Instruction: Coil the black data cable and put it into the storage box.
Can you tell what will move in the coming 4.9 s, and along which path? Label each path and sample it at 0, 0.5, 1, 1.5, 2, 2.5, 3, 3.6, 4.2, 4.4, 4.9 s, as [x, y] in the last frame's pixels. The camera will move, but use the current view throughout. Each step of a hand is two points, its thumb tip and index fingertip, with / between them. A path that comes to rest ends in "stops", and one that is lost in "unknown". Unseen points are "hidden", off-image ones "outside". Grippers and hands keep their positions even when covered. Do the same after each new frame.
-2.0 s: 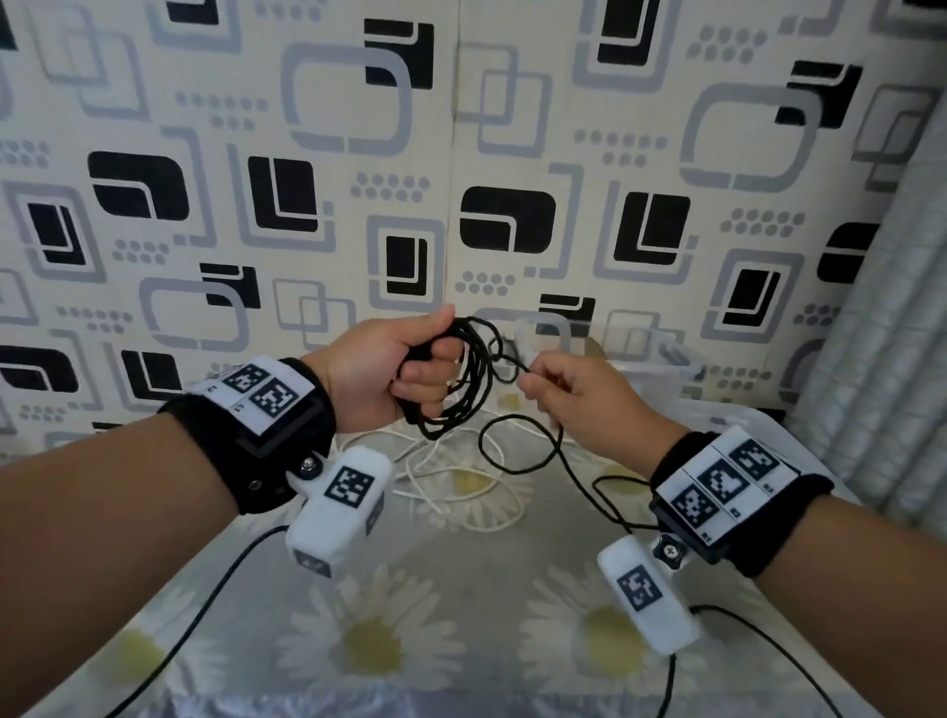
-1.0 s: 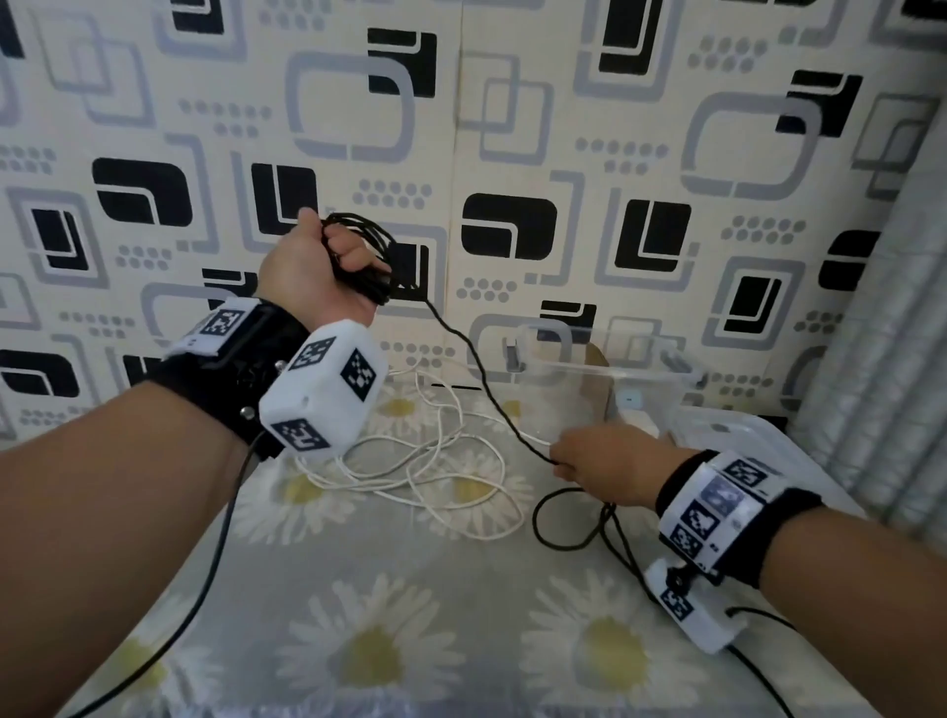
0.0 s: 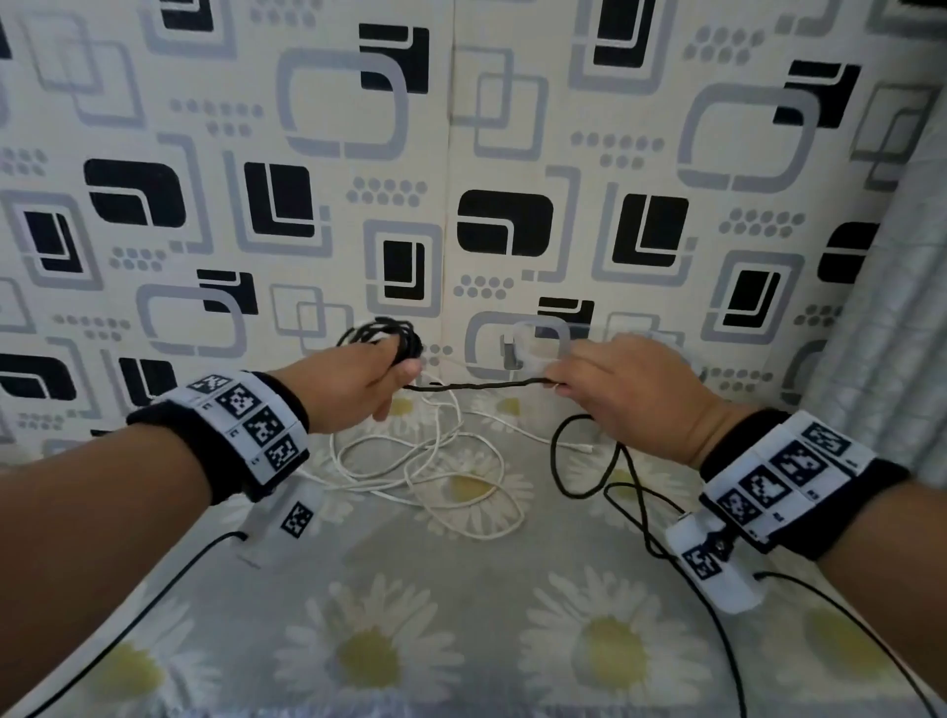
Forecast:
black data cable: [385, 343] [444, 418] [435, 424] [438, 416] [462, 377] [484, 382] [492, 393] [399, 333] [343, 336] [407, 333] [414, 299]
left hand: [418, 358]/[394, 385] [473, 437]/[421, 444] [463, 368]/[422, 421] [466, 349]/[436, 398] [458, 293]/[455, 352] [469, 280]/[495, 340] [521, 299]/[506, 349] [395, 248]/[384, 297] [332, 265]/[327, 298] [401, 260]/[389, 301] [379, 221]/[387, 270]
right hand: [554, 380]/[548, 379] [583, 338]/[594, 340] [629, 307]/[625, 321] [511, 381]/[507, 317] [481, 329]/[440, 348] [497, 327]/[496, 354] [497, 338]/[503, 357] [578, 365]/[550, 365] [689, 341]/[701, 357] [597, 339]/[589, 352] [489, 375]/[476, 379]

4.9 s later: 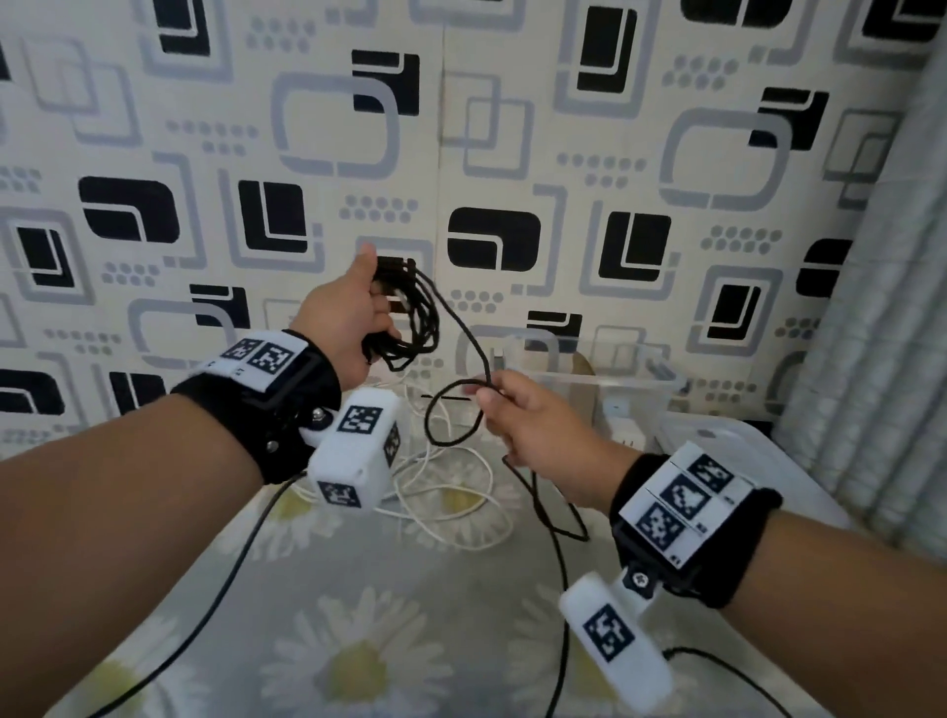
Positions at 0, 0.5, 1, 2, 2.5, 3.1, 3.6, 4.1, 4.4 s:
black data cable: [404, 314] [349, 352] [374, 350] [390, 365] [391, 370] [401, 367] [448, 380] [451, 413] [426, 392]
left hand: [369, 238]/[378, 286] [311, 308]/[327, 342] [339, 298]/[344, 324] [362, 352]/[365, 359] [373, 347]/[382, 356] [377, 321]/[394, 348] [444, 337]/[471, 382] [476, 375]/[464, 411] [427, 334]/[427, 380]
right hand: [477, 388]/[464, 391] [632, 343]/[644, 380] [446, 331]/[462, 318] [450, 410]/[449, 395] [444, 421]/[429, 414] [433, 406]/[418, 406] [440, 380]/[460, 375] [449, 386]/[473, 381] [458, 367]/[464, 378]

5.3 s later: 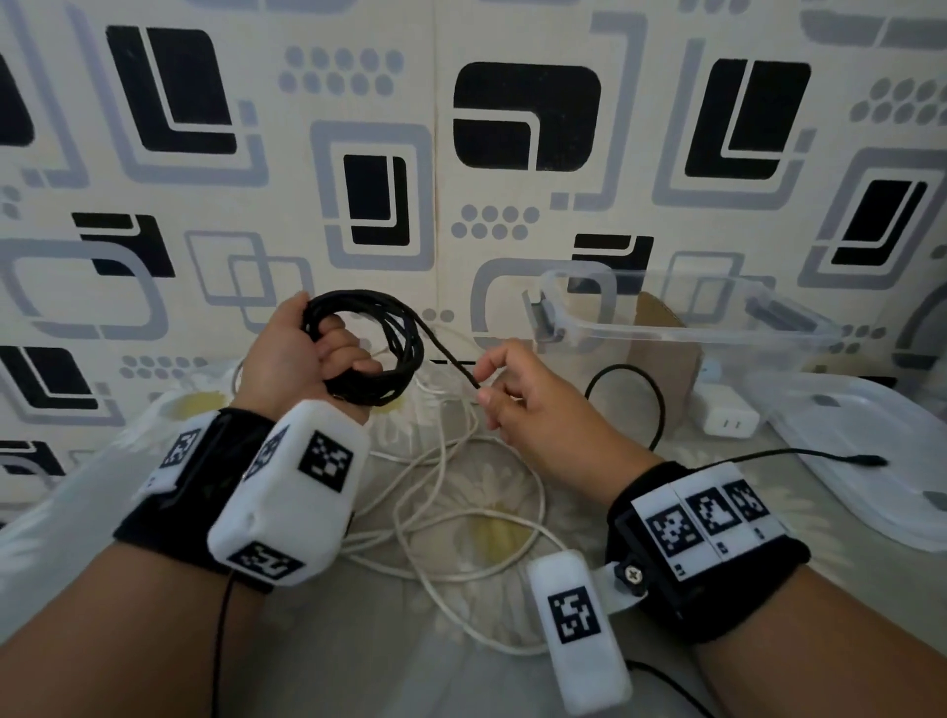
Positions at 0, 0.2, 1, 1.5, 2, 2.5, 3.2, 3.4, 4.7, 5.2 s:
black data cable: [365, 346] [345, 345] [373, 335] [433, 346] [488, 366] [468, 409] [399, 361] [406, 364] [309, 350] [407, 340]
left hand: [314, 287]/[323, 324] [277, 301]/[303, 329] [326, 287]/[342, 307] [410, 279]/[440, 332] [482, 308]/[495, 380] [484, 321]/[463, 385] [371, 269]/[360, 328] [381, 276]/[364, 330] [235, 301]/[262, 345] [361, 278]/[387, 311]
right hand: [475, 384]/[472, 374] [470, 425]/[424, 379] [462, 416]/[420, 408] [461, 377]/[448, 360] [463, 358]/[521, 358] [465, 353]/[502, 339] [438, 422]/[436, 321] [447, 411]/[443, 396] [461, 429]/[447, 420] [434, 428]/[414, 419]

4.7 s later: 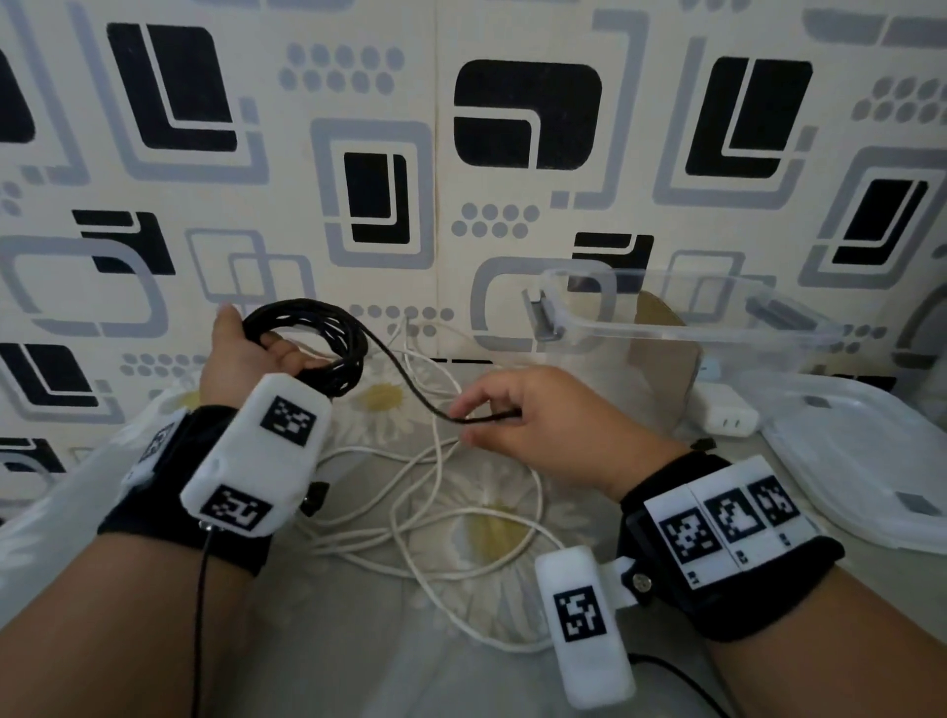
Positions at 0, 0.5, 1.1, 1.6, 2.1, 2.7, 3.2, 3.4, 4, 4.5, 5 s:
black data cable: [308, 348] [406, 338] [479, 387] [436, 377] [446, 371] [429, 348] [445, 371] [456, 388] [432, 351] [438, 350] [389, 334]
left hand: [234, 298]/[261, 343] [360, 276]/[386, 309] [483, 278]/[541, 359] [418, 261]/[433, 353] [408, 268]/[431, 349] [387, 279]/[408, 316] [418, 295]/[423, 334] [432, 297]/[439, 350] [380, 279]/[421, 325] [395, 280]/[429, 333] [341, 278]/[366, 307]
right hand: [459, 427]/[446, 418] [432, 425]/[412, 417] [444, 373]/[482, 347] [507, 303]/[522, 281] [495, 308]/[493, 293] [483, 321]/[473, 330] [533, 317]/[523, 310] [529, 315]/[528, 301] [487, 325]/[496, 358] [431, 430]/[471, 396] [476, 452]/[419, 371]

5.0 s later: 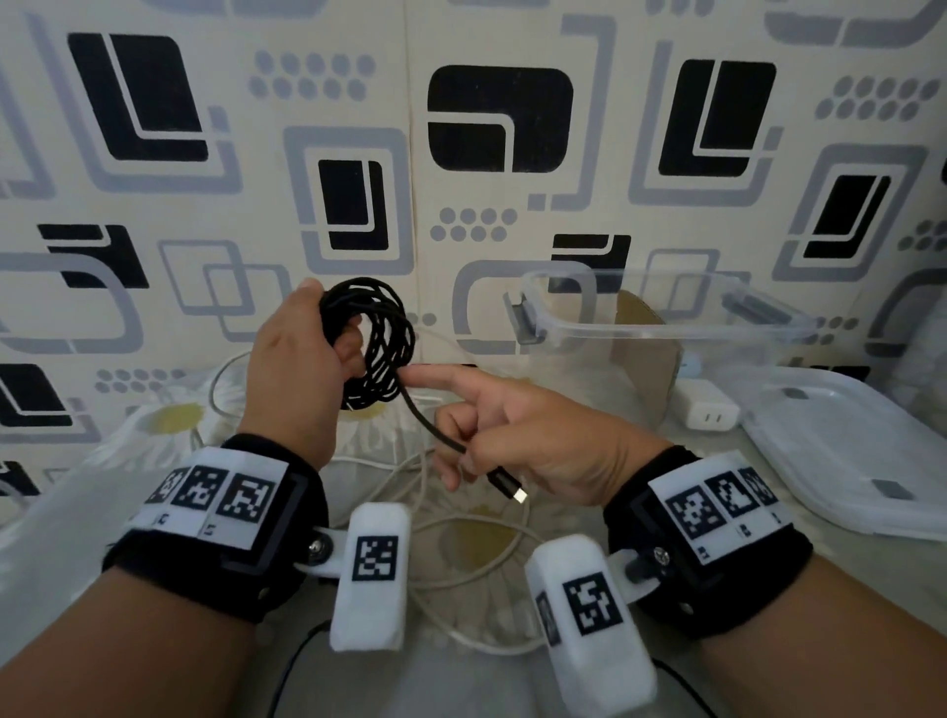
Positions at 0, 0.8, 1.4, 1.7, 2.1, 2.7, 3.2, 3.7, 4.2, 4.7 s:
black data cable: [367, 342] [374, 350] [436, 399] [447, 401] [452, 407] [461, 392] [434, 376] [430, 378] [439, 376] [498, 291]
left hand: [317, 287]/[344, 316] [323, 268]/[346, 317] [420, 295]/[444, 344] [425, 298]/[455, 343] [426, 303]/[462, 354] [422, 293]/[465, 335] [396, 280]/[431, 321] [394, 284]/[426, 330] [391, 282]/[432, 326] [500, 378]/[470, 294]
right hand: [458, 457]/[399, 378] [457, 349]/[446, 363] [522, 299]/[509, 314] [521, 303]/[508, 311] [508, 314]/[494, 320] [483, 344]/[492, 333] [489, 309]/[452, 344] [461, 341]/[436, 361] [438, 354]/[447, 372] [510, 294]/[508, 301]

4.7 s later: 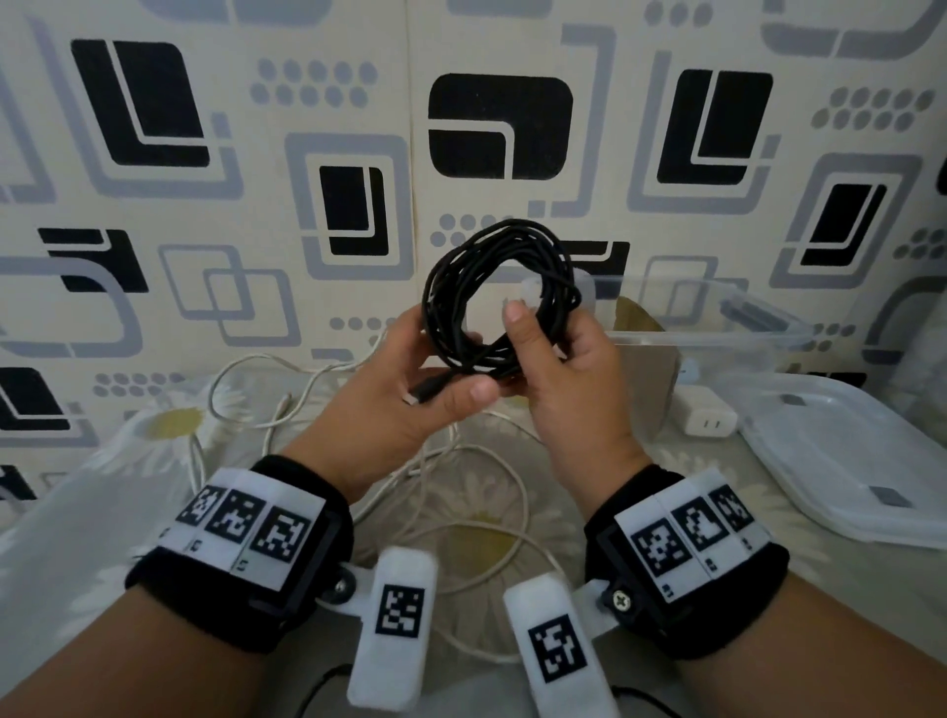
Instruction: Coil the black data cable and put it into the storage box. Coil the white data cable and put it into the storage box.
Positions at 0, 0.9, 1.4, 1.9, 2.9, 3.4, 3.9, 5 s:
black data cable: [499, 299] [512, 243] [612, 164] [601, 272] [587, 339] [585, 368] stops
left hand: [500, 386]/[470, 301] [489, 263]/[489, 250] [604, 173]/[582, 169] [546, 274]/[541, 260] [569, 315]/[542, 284] [569, 313]/[540, 285] [539, 281]/[531, 278] [302, 411]/[313, 409]
right hand: [510, 302]/[508, 308] [549, 225]/[556, 225] [614, 171]/[615, 186] [608, 244]/[612, 243] [587, 317]/[590, 305] [596, 330]/[588, 329] [587, 280]/[579, 291] [517, 434]/[520, 440]

